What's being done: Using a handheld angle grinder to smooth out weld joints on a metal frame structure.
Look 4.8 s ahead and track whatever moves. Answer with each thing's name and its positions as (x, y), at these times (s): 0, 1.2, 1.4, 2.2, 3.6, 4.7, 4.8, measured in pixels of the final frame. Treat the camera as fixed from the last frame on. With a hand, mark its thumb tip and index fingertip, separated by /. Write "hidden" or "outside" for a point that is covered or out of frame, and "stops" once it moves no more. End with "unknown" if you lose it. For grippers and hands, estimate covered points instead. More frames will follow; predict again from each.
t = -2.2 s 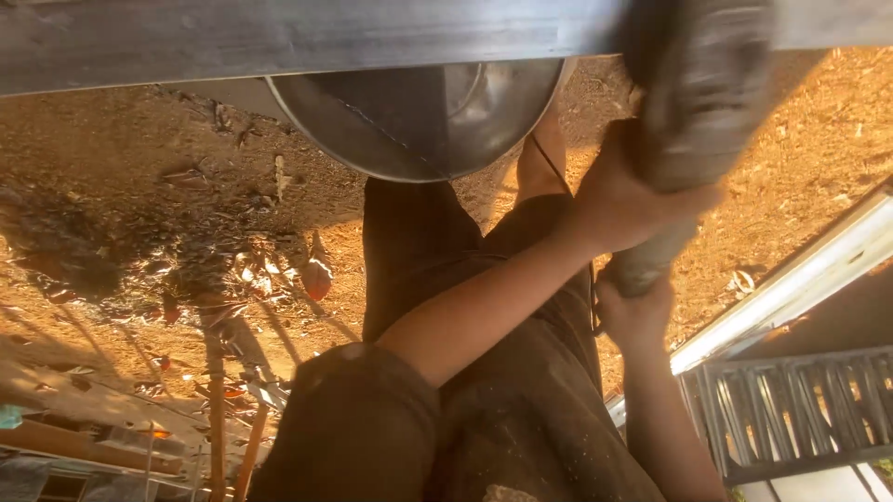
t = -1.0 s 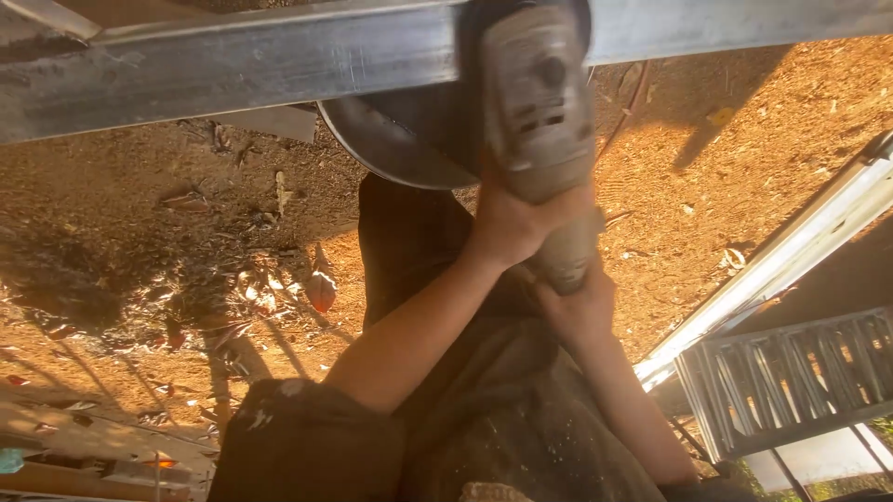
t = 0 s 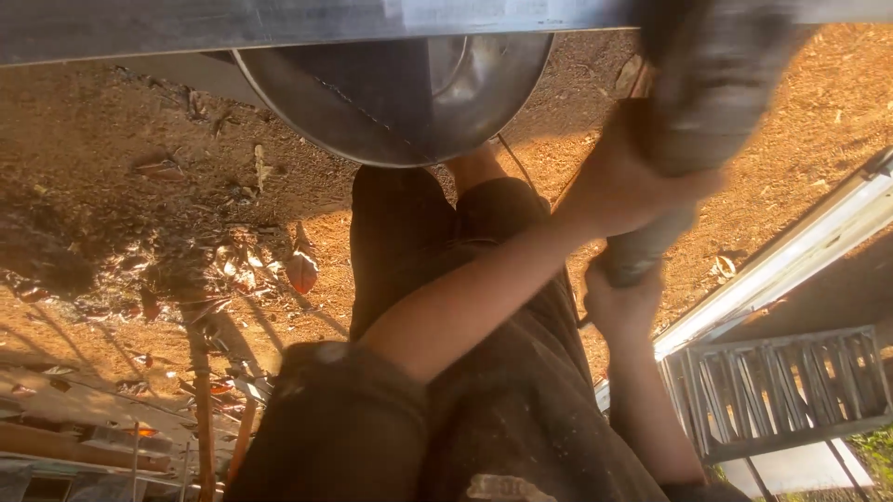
grey corded angle grinder: (694, 128) (403, 115) (364, 115) (446, 146) (205, 135) (44, 141) (42, 144)
left hand: (722, 177)/(693, 166) (413, 174)/(395, 119) (384, 163)/(365, 115) (381, 203)/(400, 145) (148, 173)/(135, 123) outside outside
right hand: (597, 266)/(619, 254) (381, 273)/(445, 246) (354, 270)/(418, 240) (391, 282)/(430, 265) (296, 257)/(327, 218) (83, 293)/(147, 270) (92, 301)/(158, 281)

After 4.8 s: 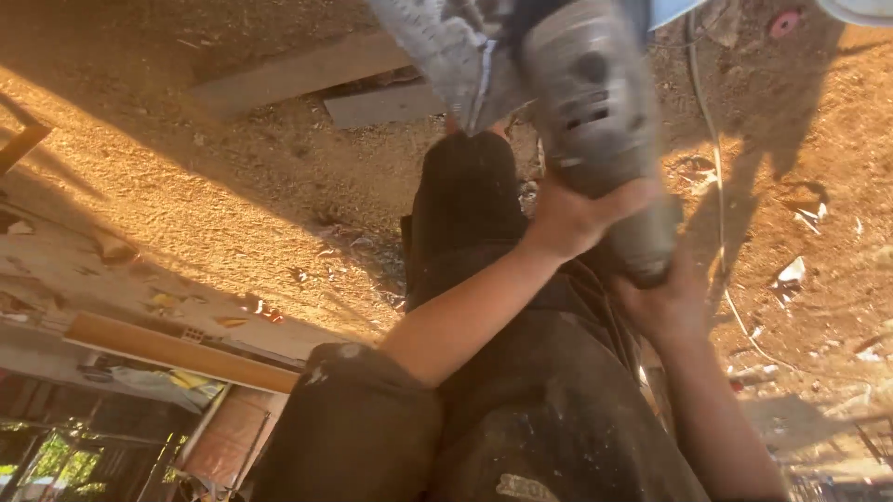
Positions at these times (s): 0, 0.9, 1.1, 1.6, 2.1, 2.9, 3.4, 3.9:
grey corded angle grinder: (603, 137) (649, 148) (586, 166) (589, 174) (601, 168) (786, 97) (722, 131) (603, 158)
left hand: (662, 210)/(632, 133) (683, 215)/(654, 140) (630, 227)/(592, 163) (643, 234)/(593, 163) (640, 221)/(614, 162) (800, 160)/(773, 66) (746, 191)/(739, 129) (631, 214)/(607, 157)
right hand: (612, 277)/(660, 248) (620, 282)/(661, 260) (604, 288)/(645, 269) (605, 295)/(645, 265) (614, 289)/(653, 263) (689, 242)/(732, 213) (660, 261)/(694, 238) (583, 283)/(620, 265)

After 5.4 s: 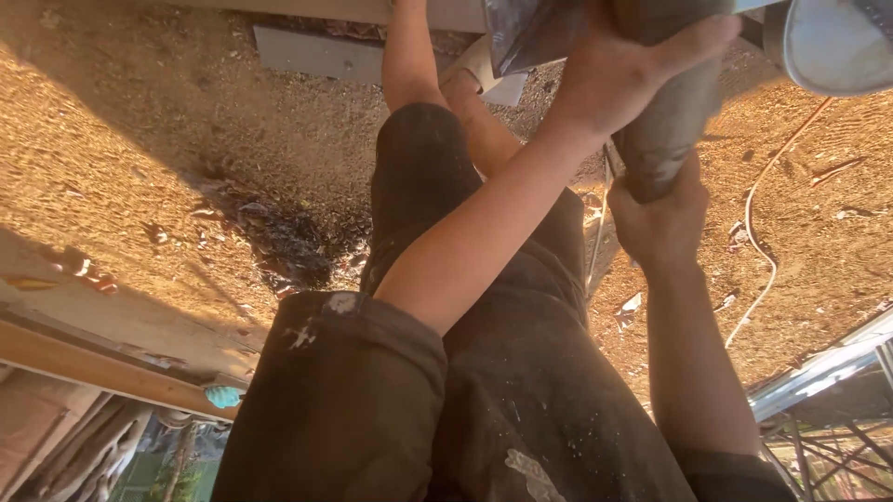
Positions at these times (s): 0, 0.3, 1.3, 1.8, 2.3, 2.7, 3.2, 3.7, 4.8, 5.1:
grey corded angle grinder: (664, 31) (657, 24) (747, 61) (701, 74) (650, 82) (624, 133) (465, 139) (390, 116) (378, 56) outside
left hand: (725, 35)/outside (706, 26)/outside (779, 99)/(753, 34) (746, 107)/(731, 45) (697, 97)/(662, 33) (660, 172)/(657, 115) (492, 170)/(479, 104) (393, 166)/(415, 110) (378, 67)/(392, 23) outside
right hand: (624, 182)/(651, 152) (627, 187)/(665, 149) (707, 209)/(738, 192) (645, 217)/(671, 195) (603, 218)/(635, 185) (546, 242)/(572, 237) (330, 198)/(356, 211) (240, 146)/(272, 167) (163, 21)/(193, 54) outside/(161, 1)

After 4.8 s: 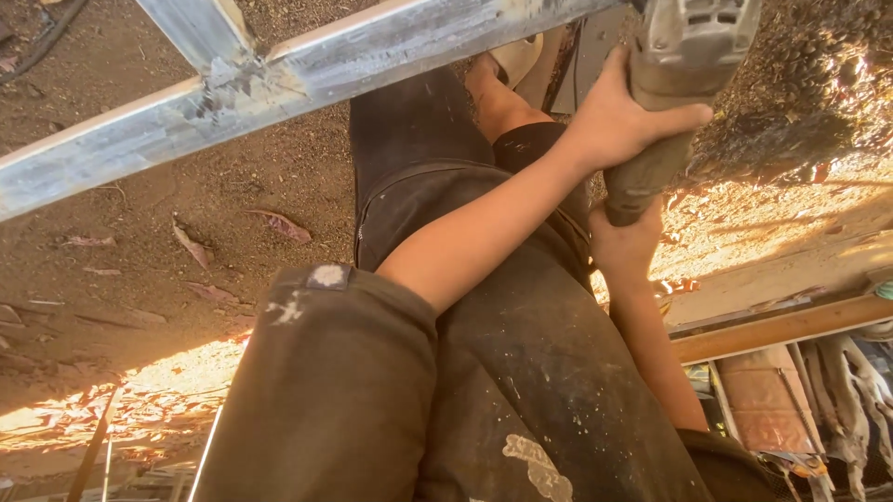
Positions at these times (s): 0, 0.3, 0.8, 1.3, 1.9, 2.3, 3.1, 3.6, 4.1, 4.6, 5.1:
grey corded angle grinder: (677, 77) (579, 93) (602, 105) (607, 111) (700, 98) (670, 97) (495, 119) (438, 125) (425, 133) (441, 128) (430, 130)
left hand: (706, 119)/(655, 55) (613, 130)/(586, 66) (632, 143)/(617, 81) (634, 155)/(604, 80) (726, 138)/(687, 73) (700, 137)/(681, 67) (551, 150)/(499, 91) (459, 164)/(447, 116) (440, 166)/(425, 127) (461, 176)/(426, 112) (402, 190)/(384, 120)
right hand: (600, 204)/(620, 197) (564, 215)/(590, 199) (574, 220)/(598, 217) (575, 225)/(595, 216) (607, 210)/(627, 199) (609, 212)/(630, 205) (526, 228)/(553, 208) (485, 239)/(506, 205) (479, 235)/(503, 199) (467, 243)/(499, 218) (433, 239)/(458, 227)

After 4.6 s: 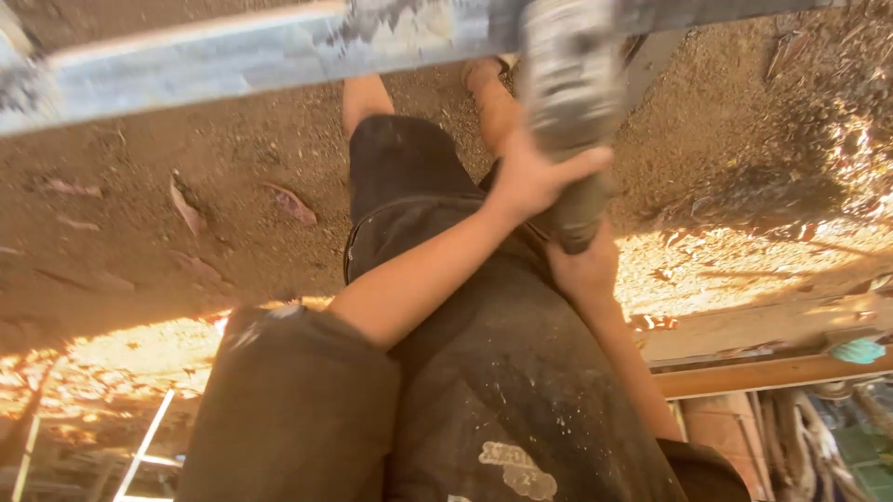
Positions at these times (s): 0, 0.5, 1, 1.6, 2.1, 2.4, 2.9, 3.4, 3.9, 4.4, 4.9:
grey corded angle grinder: (572, 112) (565, 111) (530, 128) (477, 133) (500, 114) (399, 127) (460, 123) (544, 118) (655, 106) (534, 90) outside
left hand: (626, 155)/(581, 89) (571, 158)/(543, 88) (526, 182)/(505, 114) (486, 174)/(469, 98) (493, 170)/(465, 103) (425, 170)/(398, 120) (498, 162)/(462, 106) (582, 149)/(514, 51) (659, 145)/(623, 81) (506, 120)/(492, 71) unknown
right hand: (553, 236)/(588, 216) (516, 228)/(544, 219) (483, 235)/(511, 231) (468, 245)/(495, 232) (478, 231)/(506, 222) (437, 244)/(466, 221) (466, 238)/(496, 226) (527, 233)/(548, 223) (562, 218)/(583, 207) (519, 210)/(544, 190) (585, 68)/(617, 12)

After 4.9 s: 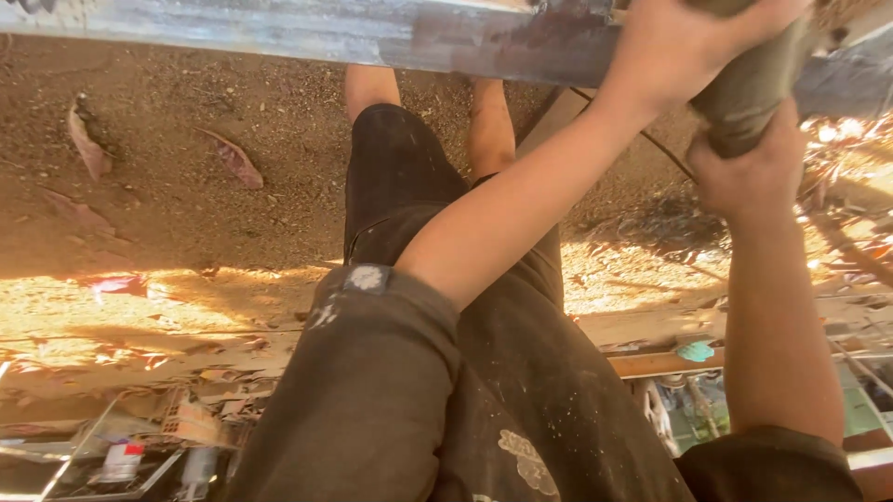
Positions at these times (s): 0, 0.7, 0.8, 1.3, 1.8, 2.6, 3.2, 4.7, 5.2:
grey corded angle grinder: (746, 25) (745, 10) (678, 98) (717, 53) outside outside hidden hidden hidden
right hand: (696, 139)/(740, 101) (771, 142)/(813, 84) (746, 187)/(771, 118) (762, 173)/(797, 113) (849, 37)/outside outside unknown

